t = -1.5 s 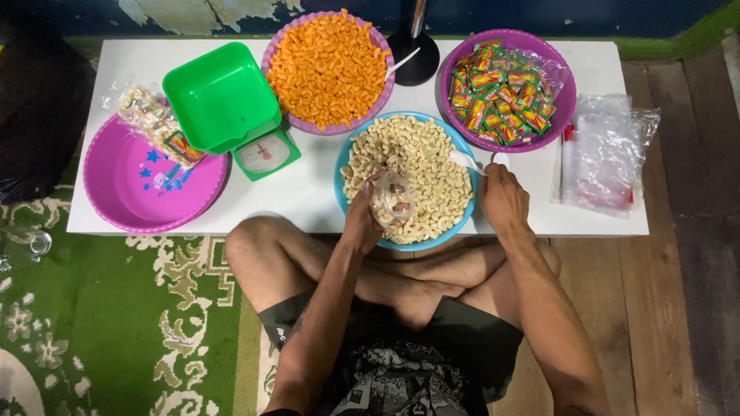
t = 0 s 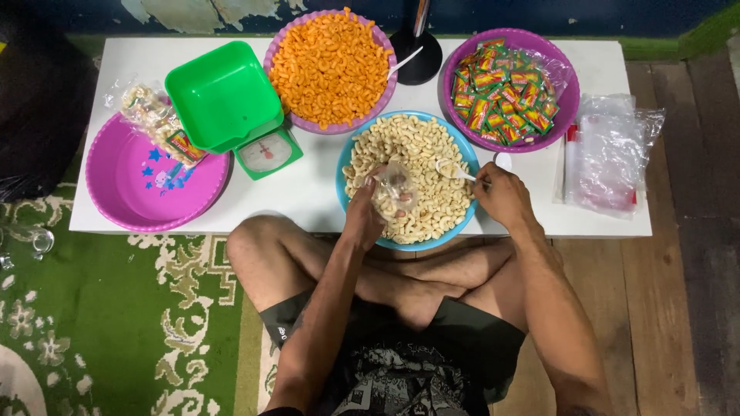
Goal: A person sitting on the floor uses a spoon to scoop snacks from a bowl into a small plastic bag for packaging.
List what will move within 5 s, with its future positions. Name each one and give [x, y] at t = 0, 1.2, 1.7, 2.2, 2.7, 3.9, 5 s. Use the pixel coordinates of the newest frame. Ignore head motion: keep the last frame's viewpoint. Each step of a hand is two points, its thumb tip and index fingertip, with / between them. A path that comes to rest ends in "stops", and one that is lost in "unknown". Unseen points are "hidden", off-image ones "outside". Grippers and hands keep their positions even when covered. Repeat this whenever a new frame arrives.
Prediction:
small clear plastic snack bag: [393, 193] [400, 177] [396, 179] [402, 195] [373, 183] [383, 190] [410, 172]
white plastic spoon: [461, 174] [425, 163] [424, 175] [419, 201] [479, 155] [464, 170] [441, 171]
left hand: [371, 176]/[386, 167] [374, 161]/[399, 159] [369, 158]/[399, 159] [387, 165]/[411, 175] [355, 177]/[369, 167] [366, 185]/[380, 174] [387, 161]/[401, 146]
right hand: [479, 184]/[479, 182] [449, 172]/[450, 171] [455, 180]/[459, 188] [440, 203]/[440, 204] [498, 166]/[497, 164] [472, 177]/[474, 175] [454, 178]/[456, 172]

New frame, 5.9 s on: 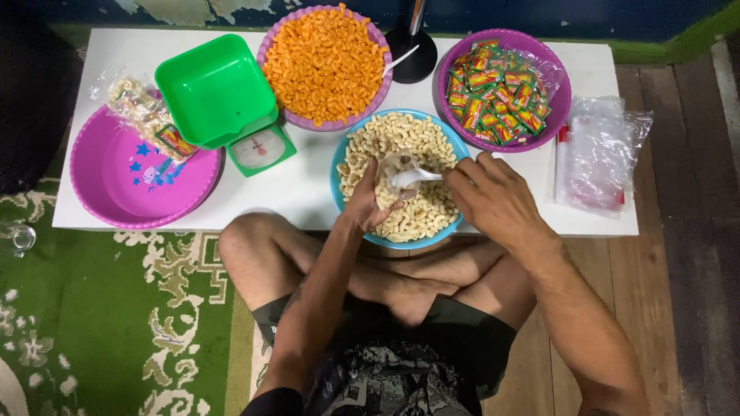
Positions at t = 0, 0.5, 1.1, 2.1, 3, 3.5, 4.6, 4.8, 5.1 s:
small clear plastic snack bag: [395, 180] [390, 186] [384, 198] [382, 187] [407, 163] [399, 173] [388, 195] [386, 213] [381, 216]
white plastic spoon: [421, 176] [420, 183] [455, 134] [448, 155] [431, 150] [423, 165] [464, 141] [453, 129] [449, 122]
left hand: [371, 153]/[404, 163] [375, 161]/[400, 162] [369, 196]/[382, 180] [372, 185]/[378, 171] [384, 154]/[400, 150] [375, 151]/[403, 157] [369, 185]/[389, 169] [363, 207]/[383, 191] [357, 214]/[377, 195]
right hand: [452, 179]/[454, 182] [450, 193]/[450, 193] [469, 145]/[469, 140] [462, 167]/[462, 164] [455, 159]/[451, 150] [454, 168]/[457, 172] [477, 149]/[478, 146] [471, 141]/[470, 137] [461, 129]/[462, 127]

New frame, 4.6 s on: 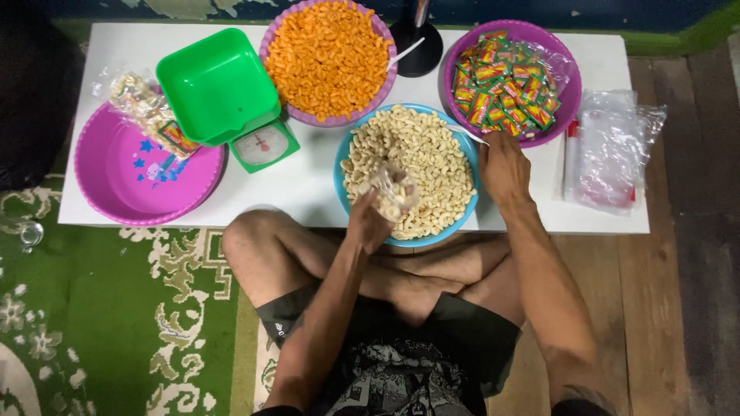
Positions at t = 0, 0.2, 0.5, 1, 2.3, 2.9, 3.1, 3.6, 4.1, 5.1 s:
small clear plastic snack bag: [393, 192] [391, 210] [386, 214] [390, 213] [392, 169] [398, 167] [398, 171] [397, 182] [393, 170] [414, 181]
white plastic spoon: [472, 136] [460, 124] [455, 116] [454, 128] [459, 140] [444, 153] [432, 153] [421, 181] [461, 151] [456, 157]
left hand: [374, 181]/[394, 165] [367, 205]/[388, 188] [362, 211]/[382, 192] [368, 208]/[386, 190] [377, 163]/[388, 148] [367, 155]/[389, 151] [369, 151]/[397, 150] [370, 154]/[405, 161] [361, 151]/[392, 144] [415, 204]/[406, 168]
right hand: [485, 145]/[487, 142] [479, 137]/[479, 133] [469, 124]/[471, 122] [466, 139]/[468, 135] [477, 154]/[477, 153] [460, 167]/[462, 161] [454, 170]/[458, 166] [447, 186]/[449, 188] [486, 167]/[485, 159] [420, 195]/[425, 173]

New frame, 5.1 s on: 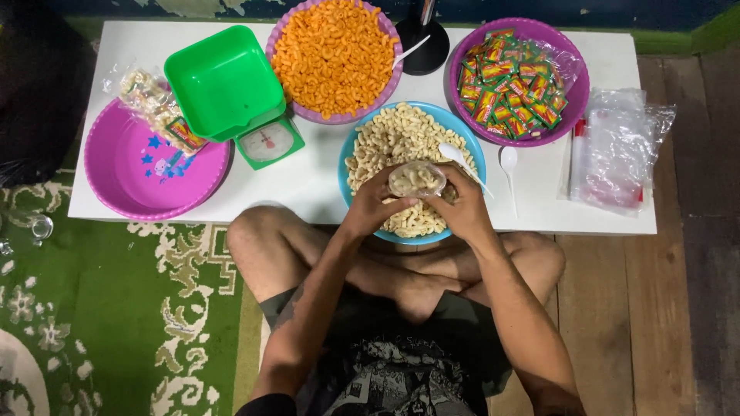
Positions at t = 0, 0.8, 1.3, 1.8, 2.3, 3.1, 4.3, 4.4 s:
small clear plastic snack bag: [416, 180] [413, 179] [414, 179] [426, 175] [434, 169] [439, 175] [427, 153] [435, 153]
left hand: [417, 203]/[409, 167] [408, 194]/[400, 169] [414, 193]/[407, 157] [408, 177]/[400, 171] [411, 165]/[408, 162] [439, 178]/[427, 172] [422, 181]/[415, 169] [429, 192]/[423, 176]
right hand: [422, 194]/[428, 172] [422, 195]/[430, 178] [431, 175]/[442, 175] [446, 172]/[445, 161] [422, 188]/[443, 141] [425, 201]/[435, 176] [411, 183]/[436, 160] [422, 178]/[440, 160]

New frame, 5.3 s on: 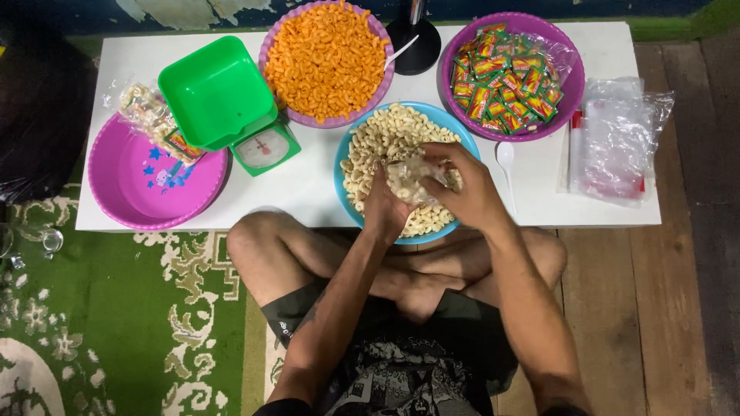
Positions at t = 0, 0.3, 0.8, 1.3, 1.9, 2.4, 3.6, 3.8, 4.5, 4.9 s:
small clear plastic snack bag: [414, 180] [415, 179] [377, 168] [385, 173] [385, 173] [385, 173] [416, 163] [415, 161] [409, 168] [378, 172]
white plastic spoon: hidden hidden [458, 161] [460, 153] [463, 159] [458, 161] [441, 157] [432, 149] [427, 172] [472, 146]
left hand: [379, 161]/[398, 157] [382, 161]/[402, 157] [345, 164]/[367, 155] [352, 159]/[363, 163] [353, 154]/[365, 164] [350, 156]/[360, 162] [386, 152]/[392, 149] [385, 154]/[393, 150] [379, 155]/[409, 163] [347, 163]/[381, 161]
right hand: [421, 180]/[422, 146] [426, 164]/[414, 144] [469, 178]/[474, 166] [467, 171]/[473, 166] [474, 171]/[479, 169] [469, 172]/[475, 170] [455, 168]/[462, 163] [457, 162]/[460, 156] [448, 174]/[453, 180] [487, 159]/[492, 159]

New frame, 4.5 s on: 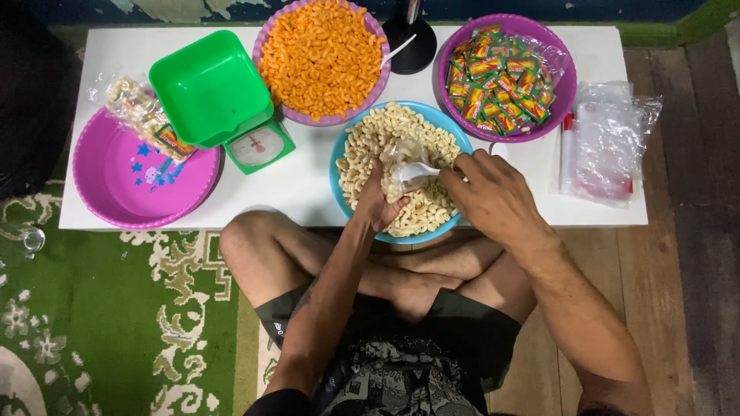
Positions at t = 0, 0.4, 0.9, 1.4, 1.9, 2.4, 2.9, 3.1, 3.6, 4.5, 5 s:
small clear plastic snack bag: [404, 168] [373, 172] [389, 168] [385, 175] [390, 168] [397, 167] [399, 179] [396, 175] [388, 172] [390, 168] [403, 162]
white plastic spoon: [424, 171] [466, 146] [449, 156] [442, 161] [451, 156] [426, 151] [417, 170] [416, 172] [475, 177] [454, 174] [464, 150]
left hand: [374, 155]/[403, 163] [342, 162]/[376, 160] [372, 174]/[374, 169] [365, 176]/[371, 171] [365, 165]/[364, 165] [370, 163]/[386, 162] [367, 166]/[403, 178] [369, 163]/[403, 176] [359, 166]/[374, 167] [374, 172]/[376, 167] [387, 168]/[385, 158]
right hand: [445, 173]/[450, 179] [482, 159]/[486, 158] [459, 167]/[467, 165] [449, 170]/[455, 167] [470, 168]/[469, 168] [447, 162]/[450, 158] [441, 173]/[446, 178] [440, 176]/[447, 180] [491, 183]/[498, 184] [470, 182]/[470, 183] [490, 167]/[486, 160]

